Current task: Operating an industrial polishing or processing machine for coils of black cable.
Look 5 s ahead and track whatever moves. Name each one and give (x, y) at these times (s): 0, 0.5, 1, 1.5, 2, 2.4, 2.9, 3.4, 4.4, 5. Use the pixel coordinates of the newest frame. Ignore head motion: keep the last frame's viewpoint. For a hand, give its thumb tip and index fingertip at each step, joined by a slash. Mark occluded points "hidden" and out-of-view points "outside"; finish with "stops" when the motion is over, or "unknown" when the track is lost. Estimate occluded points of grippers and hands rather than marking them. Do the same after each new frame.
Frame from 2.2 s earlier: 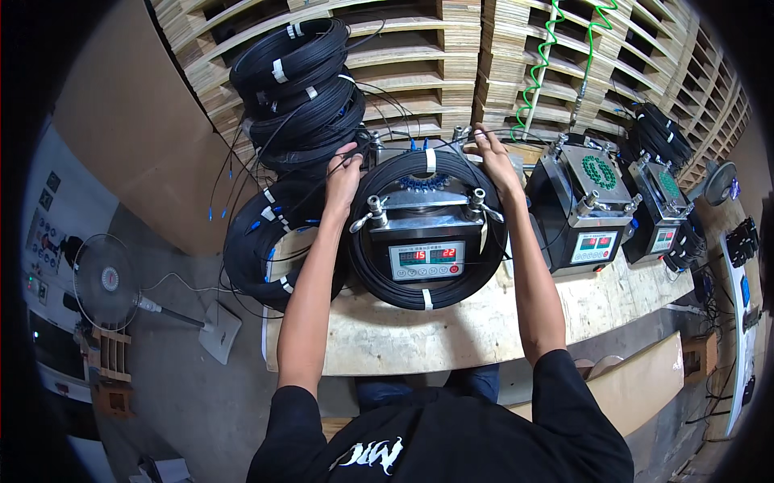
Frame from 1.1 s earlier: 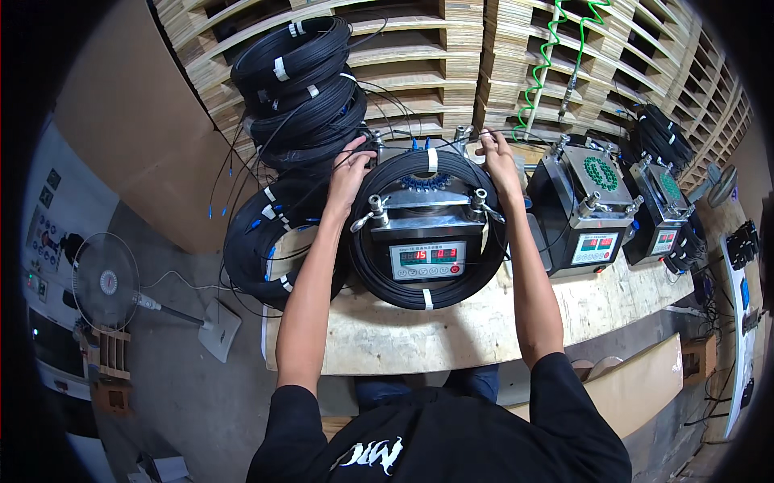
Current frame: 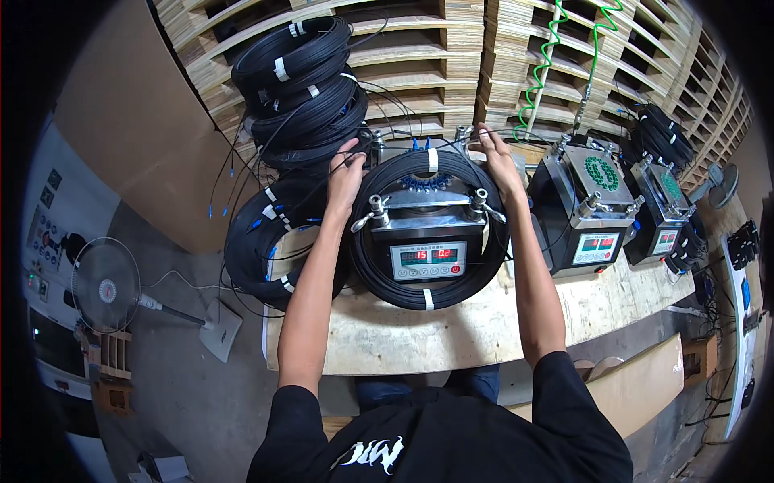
left hand: (363, 156)/(360, 142) (363, 158)/(366, 147) (367, 154)/(369, 143) (363, 153)/(369, 153) stops
right hand: (482, 132)/(478, 126) (477, 135)/(475, 135) (481, 134)/(475, 138) (485, 132)/(474, 135) (479, 135)/(467, 142) (478, 134)/(474, 138) (478, 133)/(472, 132) (475, 135)/(476, 129) (479, 134)/(471, 133) (472, 139)/(468, 136)

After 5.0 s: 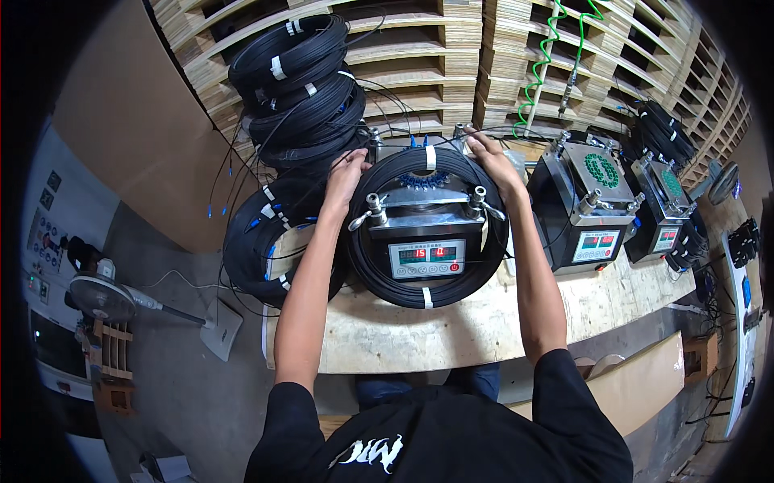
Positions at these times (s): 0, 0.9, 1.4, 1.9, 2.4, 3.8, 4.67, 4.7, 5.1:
left hand: (358, 153)/(365, 152) (358, 151)/(365, 151) (357, 151)/(362, 152) (356, 152)/(362, 154) (352, 154)/(357, 157) (360, 155)/(358, 150) (365, 127)/(373, 125) (366, 127)/(373, 125) (369, 119)/(392, 134)
right hand: (468, 136)/(464, 133) (475, 134)/(471, 134) (474, 137)/(465, 140) (474, 136)/(467, 134) (467, 131)/(461, 138) (444, 128)/(463, 119) (477, 145)/(476, 139) stops

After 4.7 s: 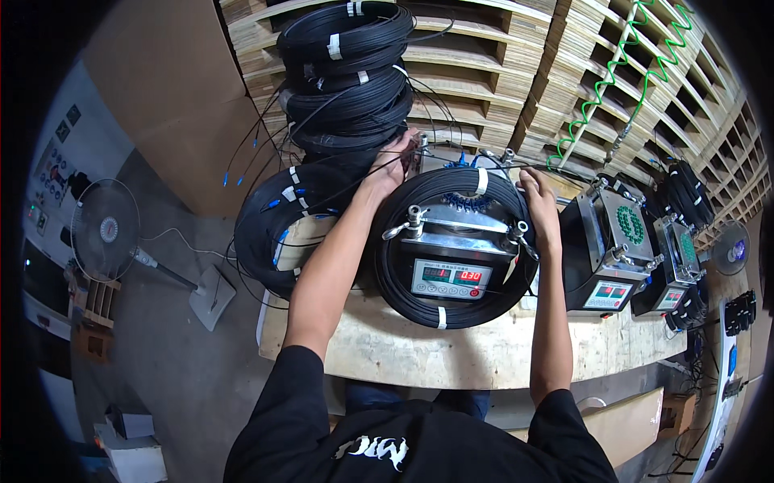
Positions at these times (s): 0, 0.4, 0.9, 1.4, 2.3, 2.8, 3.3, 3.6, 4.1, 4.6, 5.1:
metal clamp lever: (394, 231) (394, 231) (392, 231) (398, 230) (431, 231) stops
metal clamp lever: (527, 249) (527, 249) (526, 248) (521, 246) (521, 251) (503, 247) (496, 241) stops
left hand: (410, 130)/(416, 129) (415, 122)/(434, 143) (384, 235)/(379, 224) (398, 226)/(389, 225) (393, 217)/(382, 192) (394, 211)/(390, 189) (411, 191)/(406, 183) (443, 151)/(440, 138) (446, 157)/(444, 145) (454, 163)/(449, 148) (460, 155)/(455, 149)
right hand: (520, 176)/(518, 169) (524, 178)/(521, 171) (549, 226)/(548, 222) (526, 246)/(527, 247) (519, 248)/(527, 248) (489, 248)/(501, 248) (479, 144)/(485, 136) (467, 164)/(457, 151) (473, 168)/(457, 157) (469, 157)/(471, 150) (474, 164)/(480, 160)

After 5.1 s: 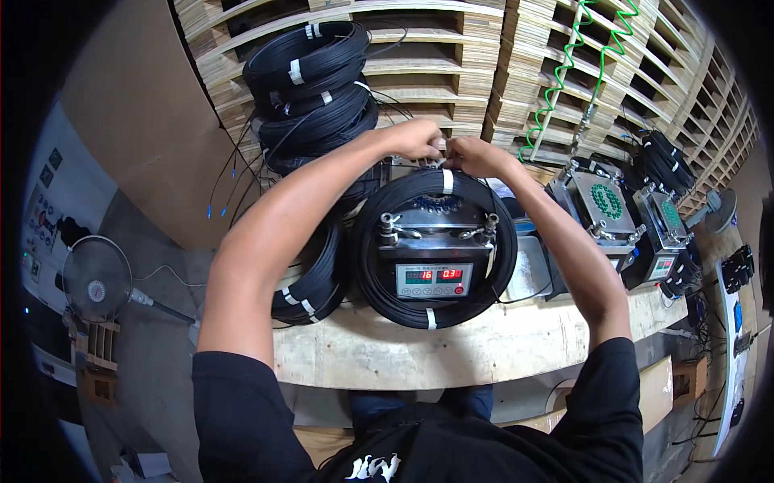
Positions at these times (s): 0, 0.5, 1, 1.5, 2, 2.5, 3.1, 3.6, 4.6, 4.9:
black cable coil with blue connectors: (435, 248) (435, 248) (439, 247) (437, 247) (440, 249) (440, 249) (443, 240) (443, 347) (422, 371) (423, 371)
left hand: (433, 159)/(428, 154) (398, 137)/(394, 135) (448, 157)/(446, 162) (416, 158)/(417, 153) (429, 195)/(430, 173) (418, 193)/(427, 167) (426, 186)/(432, 157) (421, 296)/(421, 264) (409, 327)/(402, 314) (405, 329)/(401, 310)
right hand: (448, 167)/(453, 162) (487, 154)/(471, 137) (448, 164)/(454, 155) (506, 181)/(472, 154) (478, 203)/(470, 172) (469, 200)/(471, 174) (482, 190)/(480, 170) (476, 288)/(470, 265) (434, 326)/(433, 307) (433, 323)/(435, 308)

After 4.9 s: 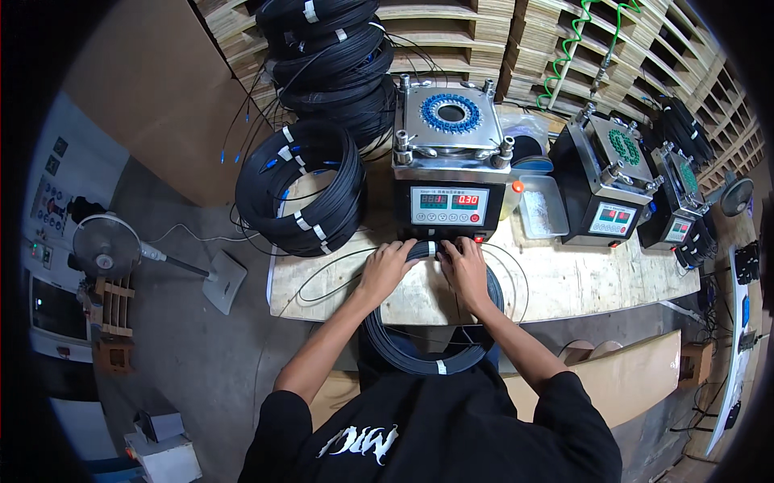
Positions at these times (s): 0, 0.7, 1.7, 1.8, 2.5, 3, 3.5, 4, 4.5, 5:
square metal polishing fixture plate: (450, 114) (452, 115) (411, 73) (414, 73) (398, 69) (385, 73) (389, 72) (402, 68) stops
metal spray gun on green hose: (596, 85) (596, 85) (596, 85) (596, 85) (596, 85) (594, 82) (565, 72) (536, 85) (487, 109) (506, 97)
left hand: (415, 260)/(411, 242) (410, 118)/(407, 109) (394, 108)/(386, 111) (395, 109)/(388, 111) (384, 112)/(378, 122) (368, 116)/(364, 123) (378, 115)/(374, 118) (394, 112)/(392, 114) stops
right hand: (444, 255)/(446, 240) (484, 106)/(487, 117) (419, 38)/(435, 54) (419, 38)/(436, 55) (421, 42)/(432, 46) (586, 75)/(590, 74) (552, 62)/(562, 64) (539, 72)/(530, 62) (491, 101)/(493, 88) (511, 87)/(510, 79)

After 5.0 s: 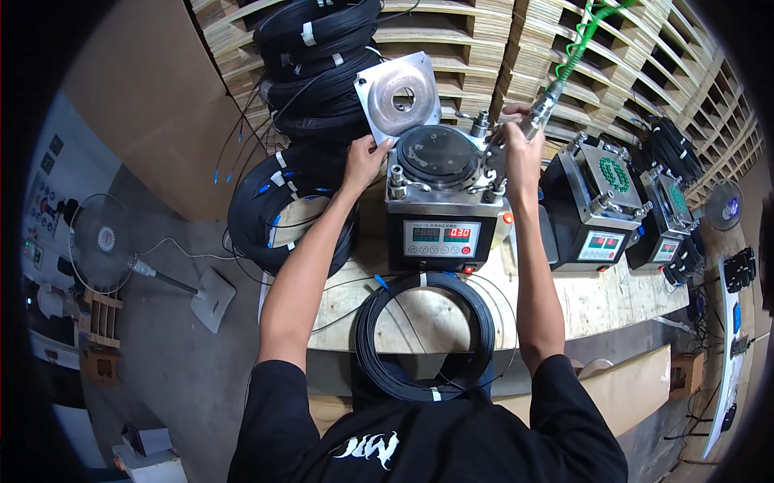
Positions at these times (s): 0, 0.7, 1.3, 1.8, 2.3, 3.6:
metal spray gun on green hose: (508, 141) (486, 147) (524, 146) (519, 150) (517, 150) (538, 174)
left hand: (392, 141)/(391, 141) (390, 142)/(389, 141) (389, 141)/(387, 145) (387, 140)/(384, 145) (388, 143)/(386, 141) (434, 171)/(453, 162)
right hand: (509, 123)/(509, 115) (490, 130)/(480, 114) (522, 125)/(516, 114) (518, 131)/(508, 117) (520, 129)/(509, 117) (534, 156)/(522, 144)

